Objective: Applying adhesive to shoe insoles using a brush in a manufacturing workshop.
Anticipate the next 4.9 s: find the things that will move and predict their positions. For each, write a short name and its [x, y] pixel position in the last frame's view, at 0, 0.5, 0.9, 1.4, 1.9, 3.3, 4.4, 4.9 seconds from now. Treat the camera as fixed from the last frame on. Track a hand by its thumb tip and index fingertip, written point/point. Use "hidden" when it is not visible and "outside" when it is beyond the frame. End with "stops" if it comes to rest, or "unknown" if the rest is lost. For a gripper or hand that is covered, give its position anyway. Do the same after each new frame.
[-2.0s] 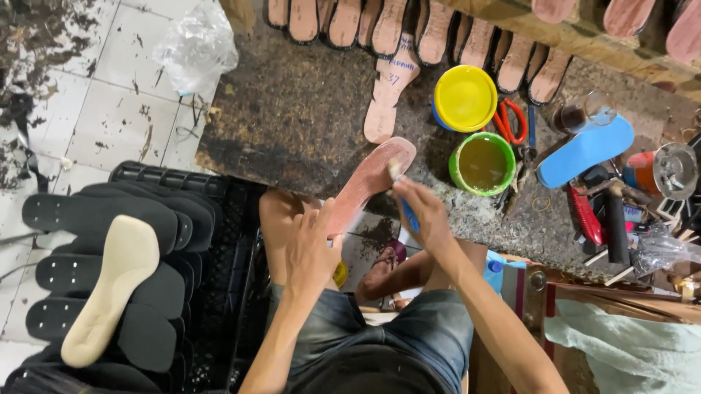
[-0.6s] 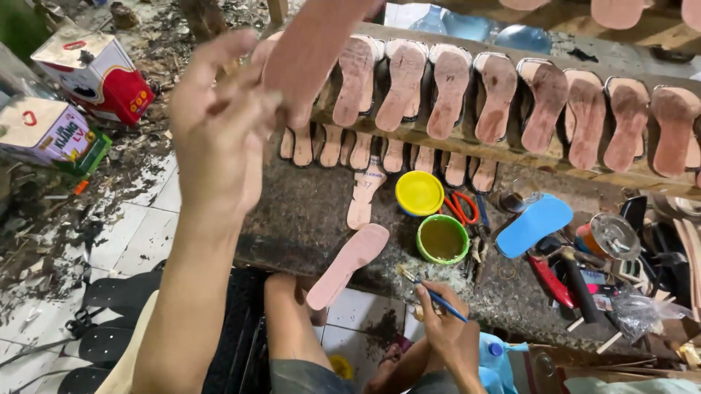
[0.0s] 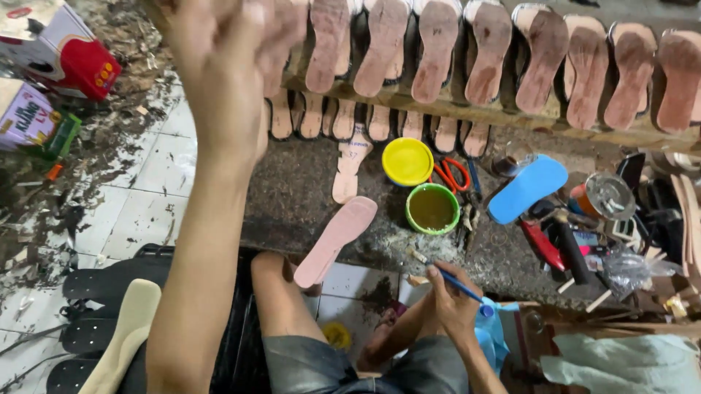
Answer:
blue-handled glue brush: [449, 278] [452, 225] [462, 212] [433, 244] [360, 235] [372, 202] [344, 242] [342, 260]
left hand: [267, 10]/outside [339, 229]/[334, 217] [315, 282]/[302, 252] [320, 282]/[309, 258] [318, 280]/[307, 259] [314, 282]/[301, 258] stops
right hand: [431, 271]/[436, 263] [438, 218]/[442, 217] [447, 205]/[449, 206] [426, 239]/[425, 242] [353, 236]/[350, 236] [363, 205]/[358, 199] [338, 247]/[329, 244] [333, 261]/[329, 257]

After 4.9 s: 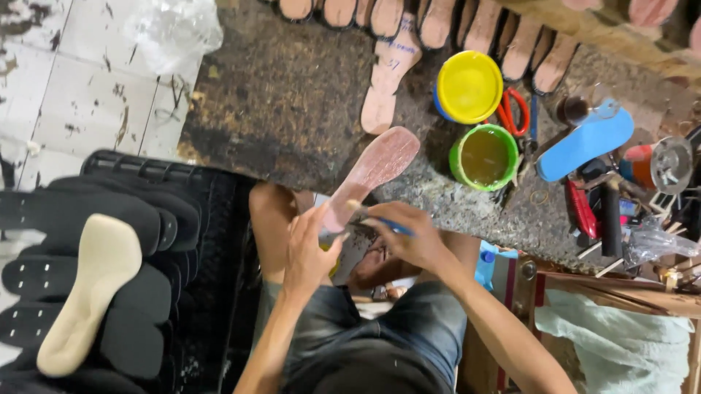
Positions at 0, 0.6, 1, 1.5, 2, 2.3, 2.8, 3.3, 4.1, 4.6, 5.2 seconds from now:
blue-handled glue brush: [381, 221] [546, 192] [426, 205] [404, 173] [363, 218] [357, 232] [372, 242] [360, 261] [360, 224] [376, 261] [422, 198]
left hand: [342, 238]/[329, 203] [337, 228]/[322, 207] [329, 223]/[321, 204] [326, 224]/[318, 203] [371, 167]/[373, 122] [369, 168]/[370, 122] [368, 165]/[367, 118] [368, 169]/[366, 119] [366, 168]/[365, 117] [367, 170]/[365, 118] [335, 158]/[325, 138]
right hand: [369, 221]/[365, 215] [550, 185]/[548, 188] [410, 199]/[408, 202] [391, 168]/[389, 170] [348, 218]/[347, 216] [354, 266]/[352, 225] [363, 241]/[360, 228] [344, 262]/[343, 258] [349, 226]/[348, 222] [355, 263]/[358, 240] [404, 197]/[404, 194]

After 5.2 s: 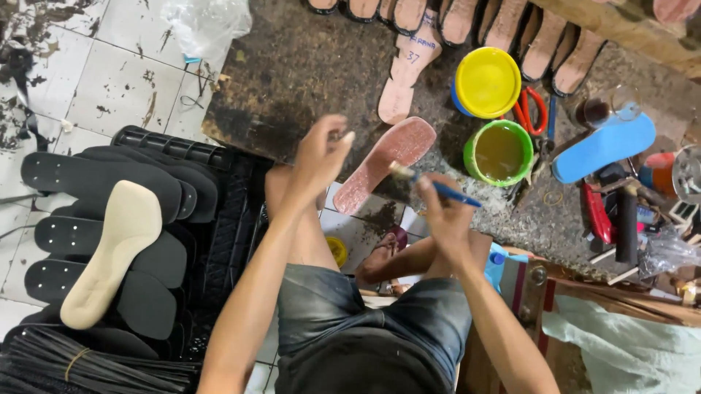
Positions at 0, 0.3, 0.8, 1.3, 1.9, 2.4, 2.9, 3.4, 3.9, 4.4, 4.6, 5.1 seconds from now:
blue-handled glue brush: [436, 186] [383, 202] [446, 168] [426, 177] [529, 226] [556, 270] [576, 269] [586, 187] [516, 217] [441, 151] [409, 186] [445, 141]
pink insole: [382, 164] [384, 165] [378, 167] [377, 172] [551, 172] hidden hidden hidden hidden hidden hidden hidden
pink insole: hidden hidden hidden hidden [402, 180] [402, 180] [402, 180] [389, 172] [386, 169] [382, 167] stops
left hand: [353, 142]/[346, 123] [363, 219]/[350, 187] [349, 219]/[335, 184] [328, 219]/[328, 199] [414, 253]/[436, 208] unknown
right hand: [418, 184]/[418, 181] [385, 211]/[371, 191] [430, 162]/[435, 152] [414, 174]/[410, 174] [522, 220]/[511, 208] [551, 263]/[544, 246] [560, 255]/[561, 244] [558, 166]/[555, 166] [519, 205]/[515, 212] [421, 148]/[423, 144] [399, 175]/[398, 171] [429, 141]/[427, 139]

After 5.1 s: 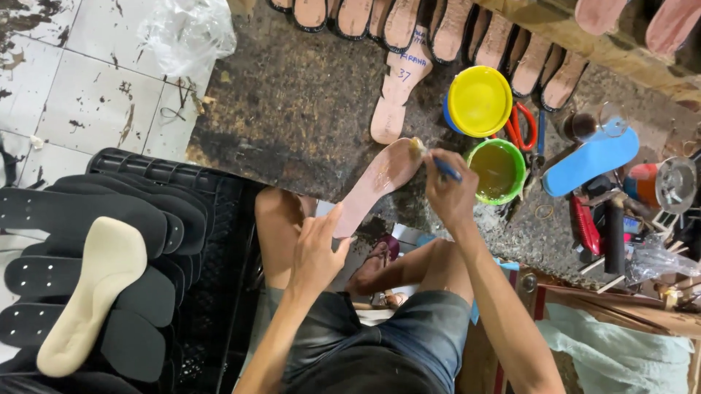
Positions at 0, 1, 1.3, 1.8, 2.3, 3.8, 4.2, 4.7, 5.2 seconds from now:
blue-handled glue brush: [439, 163] [434, 181] [379, 230] [391, 199] [377, 246] [376, 258] [434, 221] [439, 206] [426, 192]
left hand: [347, 242]/[341, 206] [347, 240]/[340, 204] [342, 243]/[337, 205] [363, 174]/[374, 140] [377, 173]/[387, 131] [378, 175]/[383, 129] [367, 209]/[352, 174] [347, 247]/[337, 215] [352, 252]/[337, 214]
right hand: [423, 163]/[421, 162] [414, 187]/[412, 181] [371, 220]/[369, 217] [373, 200]/[373, 197] [368, 248]/[364, 238] [374, 252]/[371, 246] [417, 220]/[415, 209] [420, 203]/[423, 197] [414, 187]/[414, 186]

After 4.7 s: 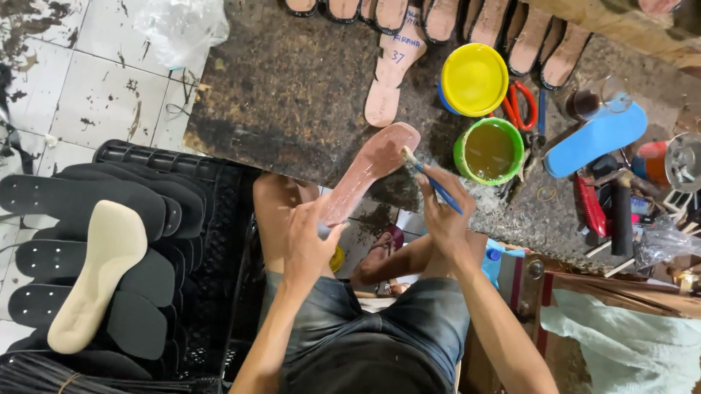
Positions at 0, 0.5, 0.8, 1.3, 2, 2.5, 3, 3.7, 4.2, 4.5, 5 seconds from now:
blue-handled glue brush: [433, 182] [421, 169] [412, 176] [451, 158] [526, 256] [549, 279] [547, 277] [569, 178] [519, 216] [463, 180] [422, 164]
pink insole: [368, 173] [367, 174] [369, 172] [373, 173] [591, 236] hidden hidden hidden hidden hidden hidden
pink insole: hidden hidden hidden hidden [440, 224] [440, 224] [440, 224] [384, 175] [382, 174] [376, 171] [372, 168]
left hand: [342, 226]/[331, 194] [346, 230]/[331, 191] [341, 229]/[333, 190] [334, 229]/[322, 193] [474, 312]/[492, 242] unknown
right hand: [414, 180]/[416, 173] [408, 164]/[408, 163] [403, 172]/[400, 172] [441, 156]/[440, 154] [512, 248]/[510, 238] [540, 269]/[527, 261] [534, 264]/[533, 251] [551, 168]/[540, 177] [524, 201]/[517, 216] [448, 172]/[448, 173] [405, 160]/[403, 160]

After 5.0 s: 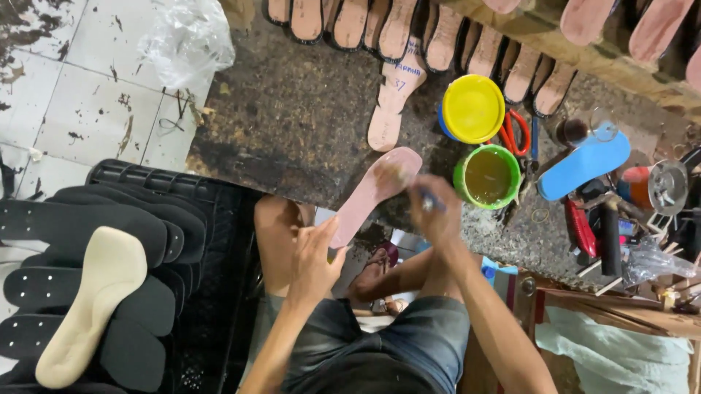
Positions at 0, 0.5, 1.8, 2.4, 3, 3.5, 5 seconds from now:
blue-handled glue brush: [421, 192] [437, 186] [393, 213] [392, 195] [370, 252] [377, 264] [381, 253]
left hand: [344, 248]/[338, 219] [345, 248]/[336, 217] [347, 246]/[338, 214] [341, 244]/[333, 206] [380, 182]/[380, 136] [377, 182]/[377, 138] [377, 186]/[374, 136]
right hand: [405, 187]/[403, 187] [423, 180]/[425, 176] [385, 209]/[380, 210] [381, 200]/[380, 196] [368, 257]/[365, 247] [380, 254]/[370, 246] [374, 244]/[373, 237]

